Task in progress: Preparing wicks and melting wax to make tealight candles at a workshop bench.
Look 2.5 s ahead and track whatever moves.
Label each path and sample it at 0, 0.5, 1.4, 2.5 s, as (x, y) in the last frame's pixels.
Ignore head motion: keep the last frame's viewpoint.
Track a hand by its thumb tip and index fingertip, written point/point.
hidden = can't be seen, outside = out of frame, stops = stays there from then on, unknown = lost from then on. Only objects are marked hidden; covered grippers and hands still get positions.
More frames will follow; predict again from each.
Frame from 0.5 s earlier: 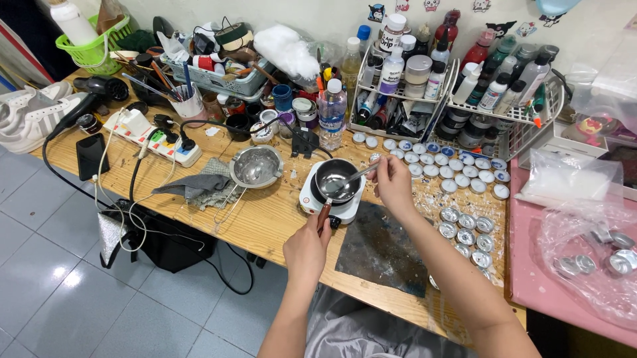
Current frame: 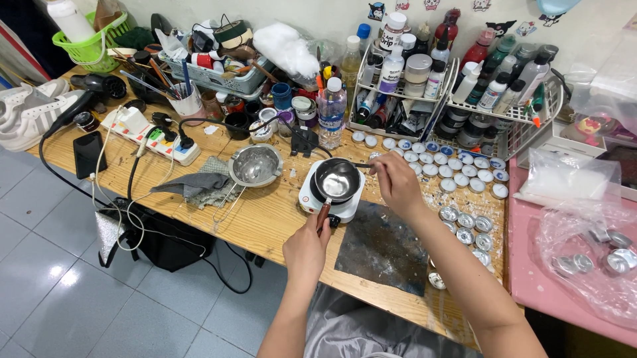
metal spoon: (364, 166) (361, 179) (356, 173) (359, 181)
right hand: (377, 163)/(373, 163) (380, 171)/(377, 173) (365, 175)/(365, 172) (372, 172)/(371, 175)

